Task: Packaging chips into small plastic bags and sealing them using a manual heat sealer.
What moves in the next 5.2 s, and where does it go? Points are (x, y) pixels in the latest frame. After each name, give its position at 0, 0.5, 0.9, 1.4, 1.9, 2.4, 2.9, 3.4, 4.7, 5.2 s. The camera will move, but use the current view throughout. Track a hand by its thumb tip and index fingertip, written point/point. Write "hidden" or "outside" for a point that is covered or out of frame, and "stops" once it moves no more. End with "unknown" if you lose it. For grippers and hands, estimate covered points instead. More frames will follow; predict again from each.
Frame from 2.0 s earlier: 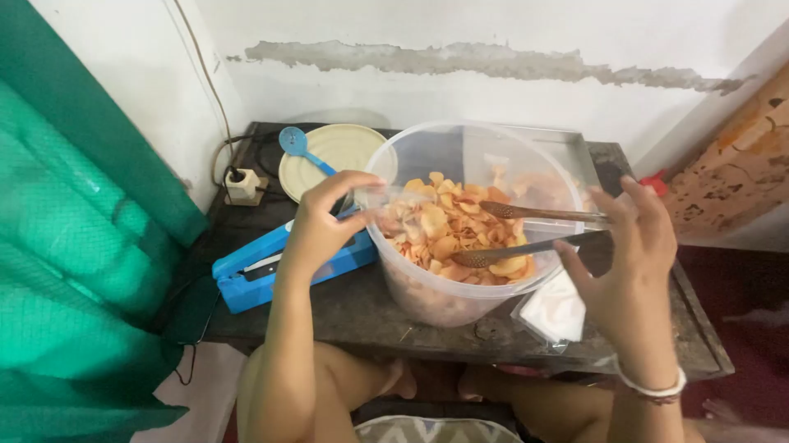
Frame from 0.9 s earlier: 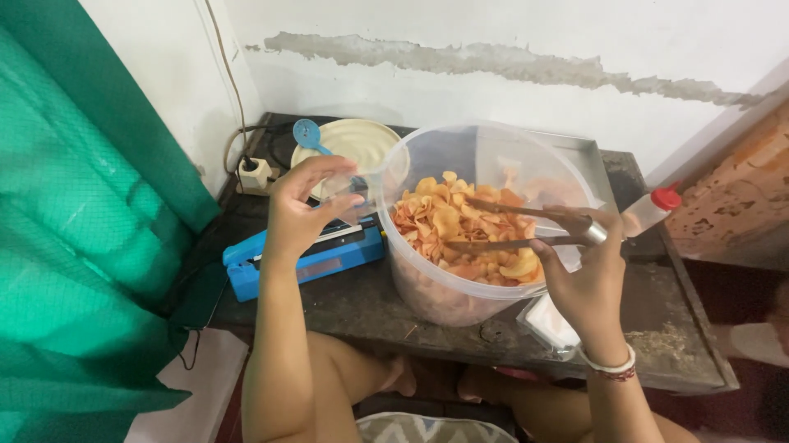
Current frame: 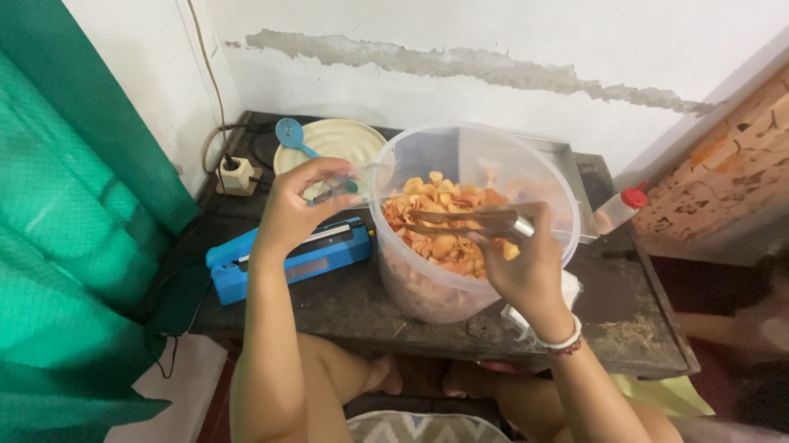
metal tongs: (469, 223) (473, 220) (476, 215) (532, 174) (437, 212) (514, 168) (591, 149) (551, 184) (521, 141) (519, 112)
small clear plastic bag: (348, 183) (346, 185) (344, 184) (332, 176) (333, 176) (326, 174) (339, 185) (337, 192) (336, 183) (337, 171)
large round pale chip: hidden hidden hidden hidden hidden (396, 181) (415, 116) (367, 124) (339, 151) (350, 162)
left hand: (361, 198)/(351, 166) (358, 202)/(349, 167) (350, 196)/(341, 164) (336, 201)/(326, 166) (338, 195)/(326, 160) (334, 200)/(328, 164) (352, 214)/(351, 174) (351, 219)/(357, 182) (347, 211)/(352, 177) (346, 208)/(351, 178)
right hand: (460, 226)/(504, 206) (475, 227)/(517, 206) (483, 221)/(522, 199) (567, 174)/(621, 161) (441, 221)/(469, 191) (537, 164)/(587, 147) (669, 175)/(699, 158) (614, 240)/(693, 191) (568, 169)/(644, 101) (567, 137)/(642, 68)

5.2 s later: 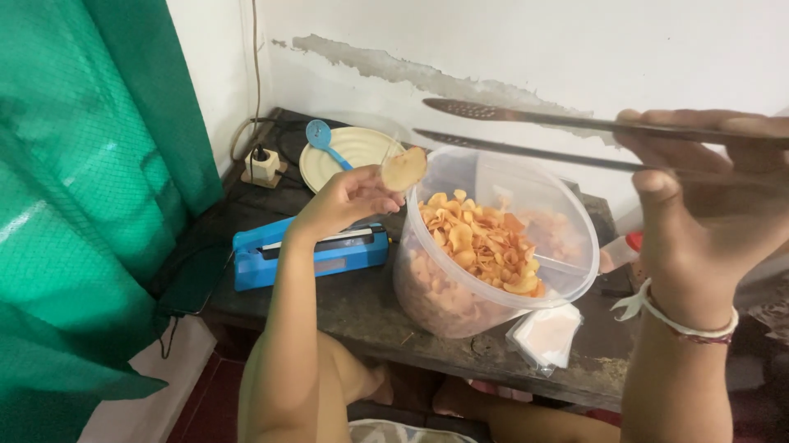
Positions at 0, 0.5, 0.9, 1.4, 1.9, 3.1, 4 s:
metal tongs: (598, 139) (610, 128) (541, 195) (532, 206) (476, 200) (465, 205) (466, 206)
small clear plastic bag: (390, 175) (386, 173) (374, 160) (391, 164) (409, 169) (410, 177) (408, 191)
large round pale chip: (403, 169) (397, 166) (381, 133) (401, 141) (424, 156) (421, 173) (412, 193)
left hand: (393, 210)/(400, 183) (386, 205)/(395, 179) (375, 170)/(385, 146) (387, 160)/(401, 144) (416, 174)/(420, 152) (417, 162)/(412, 140) (412, 173)/(402, 153)
right hand: (638, 164)/(714, 115) (636, 141)/(706, 100) (548, 204)/(562, 160) (548, 175)/(561, 154) (444, 162)/(438, 145) (434, 177)/(442, 171) (431, 188)/(442, 180)

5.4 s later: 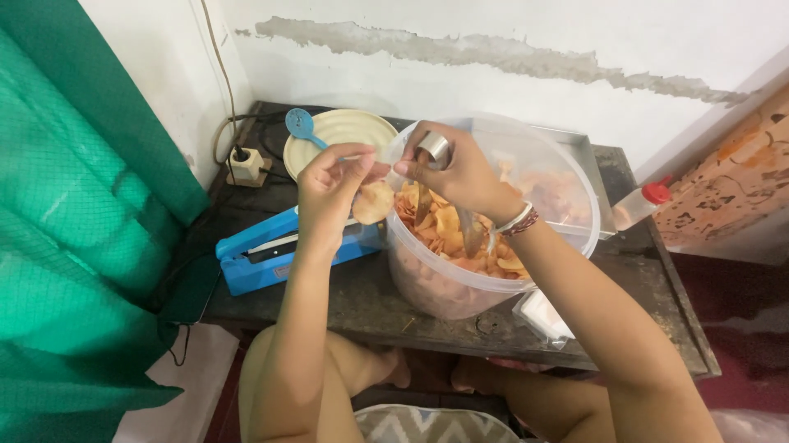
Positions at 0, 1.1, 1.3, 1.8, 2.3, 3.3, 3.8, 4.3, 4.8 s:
small clear plastic bag: (372, 194) (373, 185) (378, 174) (356, 172) (339, 160) (334, 148) (328, 157) (327, 147) (326, 153)
large round pale chip: (372, 202) (372, 193) (378, 183) (359, 178) (350, 165) (362, 155) (357, 161) (361, 150) (360, 158)
left hand: (373, 157)/(372, 147) (359, 147)/(376, 140) (377, 160)/(383, 147) (354, 148)/(348, 137) (312, 143)/(323, 129) (338, 144)/(348, 128) (320, 145)/(327, 131) (312, 142)/(334, 122) (319, 147)/(326, 144)
right hand: (400, 171)/(407, 163) (402, 165)/(403, 159) (403, 157)/(402, 149) (395, 174)/(397, 159) (387, 189)/(390, 168) (406, 158)/(404, 132) (394, 171)/(398, 138) (398, 171)/(401, 125) (391, 181)/(386, 135)

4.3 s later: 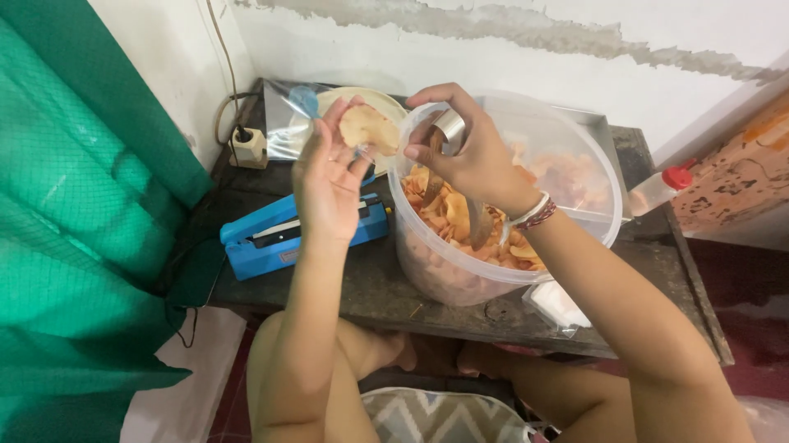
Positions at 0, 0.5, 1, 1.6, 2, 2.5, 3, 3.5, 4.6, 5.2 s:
metal tongs: (452, 176) (450, 183) (480, 184) (530, 131) (503, 126) stops
small clear plastic bag: (330, 126) (329, 132) (350, 139) (402, 150) (422, 154) (416, 152) (425, 170) (452, 186) (477, 171) (475, 182)
large round pale chip: (367, 129) (365, 138) (385, 145) (431, 165) (444, 168) (445, 179) (451, 191) (471, 213) (469, 184) (467, 193)
left hand: (314, 121)/(337, 98) (322, 126)/(330, 123) (345, 126)/(368, 96) (414, 143)/(417, 114) (446, 166)/(434, 118) (401, 140)/(435, 119) (414, 141)/(442, 137) (500, 237)/(480, 168) (497, 195)/(486, 133) (487, 205)/(493, 165)
right hand: (406, 152)/(410, 102) (399, 163)/(394, 113) (436, 172)/(431, 119) (539, 66)/(535, 78) (504, 71)/(502, 84) (481, 89)/(501, 86) (482, 91)/(503, 84) stops

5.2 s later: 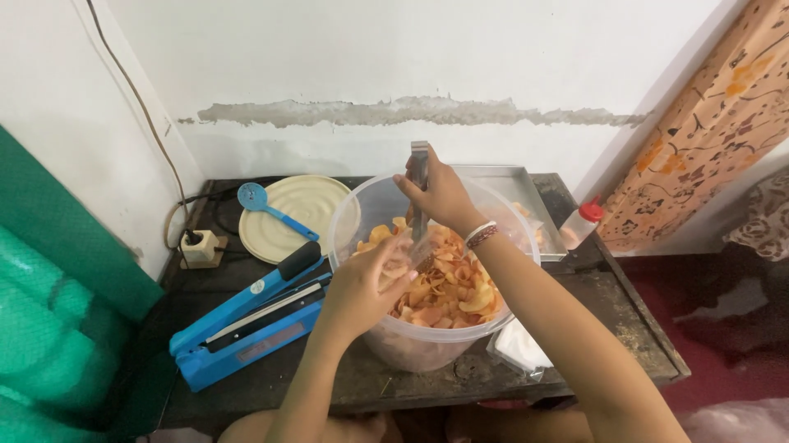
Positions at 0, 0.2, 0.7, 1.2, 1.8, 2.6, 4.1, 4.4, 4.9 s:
metal tongs: (419, 201) (420, 202) (417, 205) (418, 205) (418, 206) (417, 201) (528, 182) (530, 227) (506, 114)
small clear plastic bag: (398, 258) (397, 261) (392, 258) (393, 257) (383, 255) (352, 241) (370, 239) (370, 230) (371, 238)
large round pale chip: (393, 269) (392, 271) (388, 272) (388, 271) (378, 268) (361, 258) hidden hidden hidden
small yellow chip: hidden hidden hidden hidden hidden hidden (381, 183) (360, 214) (389, 217)
left hand: (414, 277)/(411, 241) (411, 276)/(409, 244) (409, 276)/(403, 245) (409, 274)/(400, 246) (406, 267)/(397, 246) (370, 252)/(360, 230) (393, 265)/(379, 225) stops
right hand: (396, 180)/(412, 168) (397, 178)/(413, 168) (396, 180)/(411, 165) (395, 182)/(411, 164) (397, 181)/(410, 165) (403, 175)/(417, 160) (610, 190)/(621, 142) (586, 273)/(602, 209) (661, 68)/(628, 71)

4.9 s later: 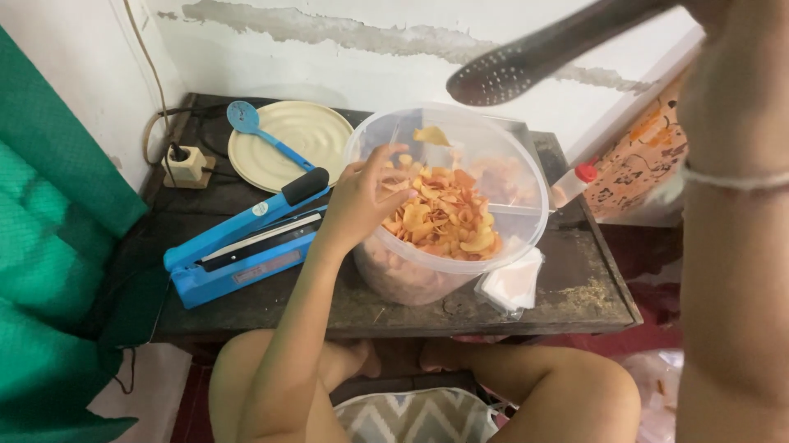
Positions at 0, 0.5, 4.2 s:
metal tongs: (579, 34) (597, 90) hidden
right hand: outside (667, 68)/(659, 57) unknown

